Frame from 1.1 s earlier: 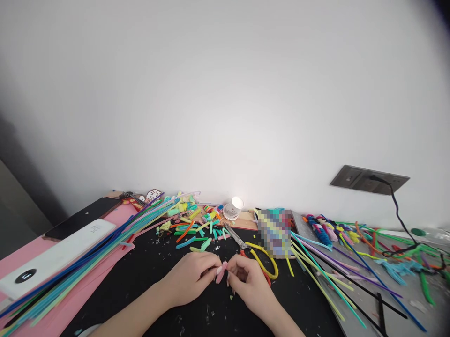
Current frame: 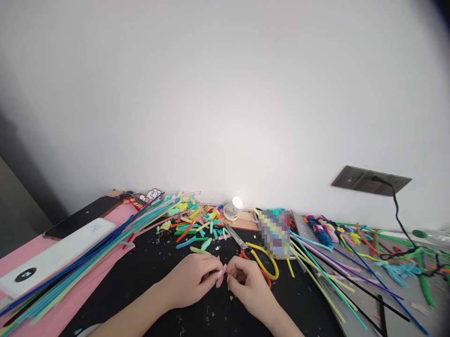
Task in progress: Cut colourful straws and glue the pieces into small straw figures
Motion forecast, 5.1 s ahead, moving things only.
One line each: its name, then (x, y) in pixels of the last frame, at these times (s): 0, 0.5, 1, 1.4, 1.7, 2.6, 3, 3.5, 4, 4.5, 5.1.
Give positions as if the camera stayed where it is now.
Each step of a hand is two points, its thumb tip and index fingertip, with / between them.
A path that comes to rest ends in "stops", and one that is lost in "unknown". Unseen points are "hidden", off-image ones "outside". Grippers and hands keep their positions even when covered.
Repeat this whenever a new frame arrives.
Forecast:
left hand: (218, 271)/(217, 286) (219, 274)/(217, 289) (219, 268)/(218, 282) (218, 267)/(218, 281) (218, 265)/(219, 280) (219, 265)/(218, 280) (220, 264)/(218, 280) (221, 260)/(218, 283) (220, 263)/(216, 286) stops
right hand: (228, 278)/(225, 285) (229, 282)/(226, 288) (228, 271)/(229, 280) (227, 268)/(226, 279) (227, 269)/(224, 281) (226, 269)/(228, 283) (226, 268)/(227, 283) (226, 273)/(222, 287) (227, 267)/(225, 287) (230, 263)/(228, 281) (227, 267)/(228, 283)

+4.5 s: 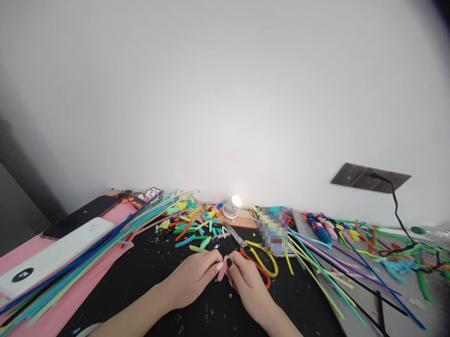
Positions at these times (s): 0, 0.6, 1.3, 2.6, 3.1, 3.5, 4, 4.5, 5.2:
left hand: (220, 261)/(219, 280) (219, 261)/(217, 277) (219, 262)/(220, 276) (190, 242)/(196, 247) (196, 240)/(204, 241) (198, 240)/(205, 243) stops
right hand: (229, 261)/(227, 279) (226, 265)/(227, 281) (227, 265)/(229, 280) (237, 257)/(242, 272) (235, 259)/(229, 267) (236, 259)/(239, 272) (236, 259)/(230, 266) (237, 260)/(239, 270) (242, 253)/(249, 269)

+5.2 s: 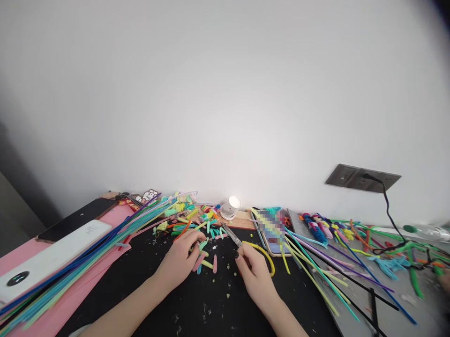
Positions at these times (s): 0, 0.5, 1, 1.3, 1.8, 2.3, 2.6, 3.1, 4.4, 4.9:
left hand: (198, 242)/(205, 244) (198, 243)/(205, 245) (198, 242)/(205, 245) (198, 242)/(205, 245) (203, 247)/(214, 241) (205, 248)/(213, 242) (206, 248)/(214, 243) (206, 248)/(215, 242) (214, 256)/(215, 271) (215, 258)/(209, 272)
right hand: (239, 253)/(246, 268) (257, 242)/(252, 239) (280, 239)/(277, 234) (283, 238)/(282, 234) (247, 243)/(246, 255) (233, 254)/(224, 245) (224, 259)/(219, 242) (224, 258)/(217, 240) (228, 260)/(223, 257) (226, 261)/(228, 268)

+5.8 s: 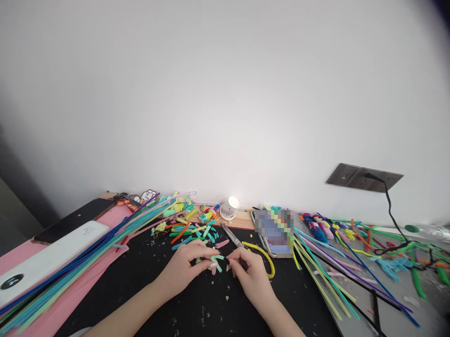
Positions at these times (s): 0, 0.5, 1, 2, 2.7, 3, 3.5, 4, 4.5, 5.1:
left hand: (215, 260)/(221, 264) (215, 265)/(218, 269) (215, 263)/(218, 273) (214, 259)/(217, 271) (213, 258)/(216, 269) (213, 259)/(216, 271) (212, 259)/(215, 273) (212, 259)/(215, 274) (212, 258)/(215, 272) (212, 259)/(211, 268)
right hand: (231, 260)/(229, 269) (227, 266)/(224, 275) (228, 264)/(225, 275) (227, 261)/(225, 272) (250, 245)/(244, 244) (270, 240)/(280, 234) (266, 235)/(279, 225) (265, 235)/(274, 222) (256, 240)/(254, 239) (225, 260)/(223, 269)

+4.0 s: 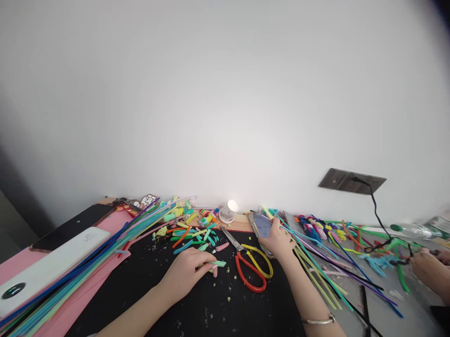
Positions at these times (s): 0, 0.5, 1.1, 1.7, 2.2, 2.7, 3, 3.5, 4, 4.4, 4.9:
short mint green pipe cleaner piece: (219, 264) (220, 261) (219, 260) (222, 262) (221, 262) (221, 272) (227, 261) stops
short yellow-green pipe cleaner piece: hidden hidden hidden hidden hidden hidden hidden hidden (196, 232) (219, 254) (218, 261)
left hand: (214, 262)/(217, 275) (215, 260)/(217, 274) (214, 262)/(213, 270) (217, 262)/(216, 276) (217, 260)/(214, 276) (220, 272)/(211, 285) (207, 249)/(207, 256) (194, 238)/(203, 234) (196, 232)/(199, 229) (212, 251)/(214, 247) (217, 258)/(217, 251)
right hand: (264, 237)/(272, 224) (256, 242)/(253, 241) (227, 262)/(225, 271) (226, 263)/(228, 271) (227, 261)/(231, 273) (224, 263)/(230, 275) (231, 257)/(237, 272) (231, 257)/(237, 272) (235, 253)/(239, 268) (234, 258)/(228, 261) (228, 258)/(226, 278)

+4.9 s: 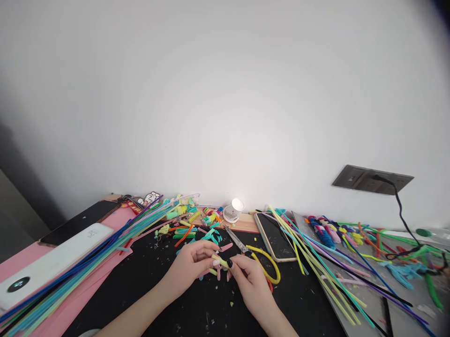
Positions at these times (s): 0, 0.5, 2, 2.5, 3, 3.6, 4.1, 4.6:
short yellow-green pipe cleaner piece: (221, 262) (221, 265) (184, 235) hidden hidden hidden hidden hidden
short blue pipe cleaner piece: (185, 247) (185, 247) (185, 247) (185, 247) (215, 263) (185, 247) stops
left hand: (219, 260)/(219, 252) (220, 261)/(219, 259) (178, 221)/(176, 230) (190, 229)/(197, 225) (217, 259)/(218, 256) (185, 229)/(187, 228) (182, 230)/(182, 234) (186, 233)/(185, 235)
right hand: (230, 260)/(229, 281) (230, 262)/(231, 284) (241, 253)/(236, 268) (239, 255)/(232, 258) (230, 263)/(232, 278) (239, 255)/(236, 270) stops

